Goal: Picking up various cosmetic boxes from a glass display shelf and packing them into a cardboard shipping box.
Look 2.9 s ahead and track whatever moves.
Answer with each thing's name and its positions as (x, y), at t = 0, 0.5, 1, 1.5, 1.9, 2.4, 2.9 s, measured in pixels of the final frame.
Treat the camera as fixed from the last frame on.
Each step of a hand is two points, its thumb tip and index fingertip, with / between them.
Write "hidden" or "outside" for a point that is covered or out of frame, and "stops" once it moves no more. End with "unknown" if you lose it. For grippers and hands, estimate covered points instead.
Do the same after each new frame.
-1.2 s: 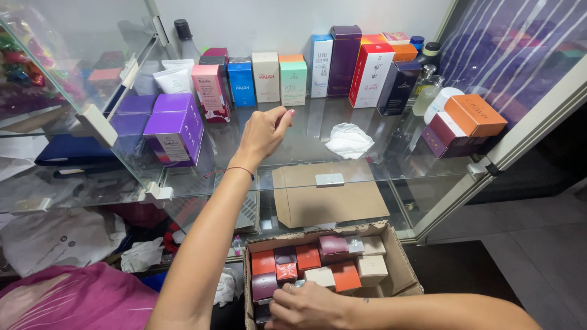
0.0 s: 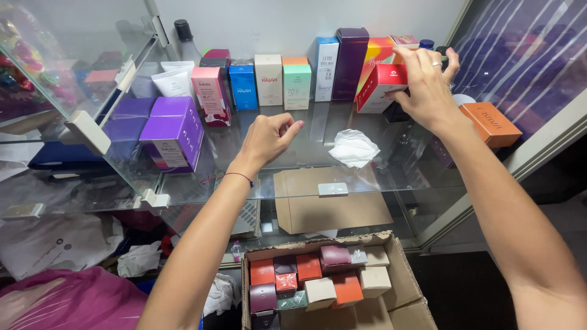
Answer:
red and white perfume box: (382, 89) (334, 97) (328, 124) (326, 124) (324, 123) (322, 116) (320, 126)
left hand: (301, 123)/(289, 138) (303, 114)/(302, 108) (313, 138)/(303, 137) (308, 137)/(304, 133) (311, 140)/(307, 124) (318, 148)/(306, 118) (303, 132)/(313, 125)
right hand: (390, 96)/(397, 51) (347, 102)/(358, 73) (345, 112)/(345, 89) (354, 109)/(345, 88) (358, 108)/(344, 87) (348, 113)/(349, 86) (346, 133)/(342, 94)

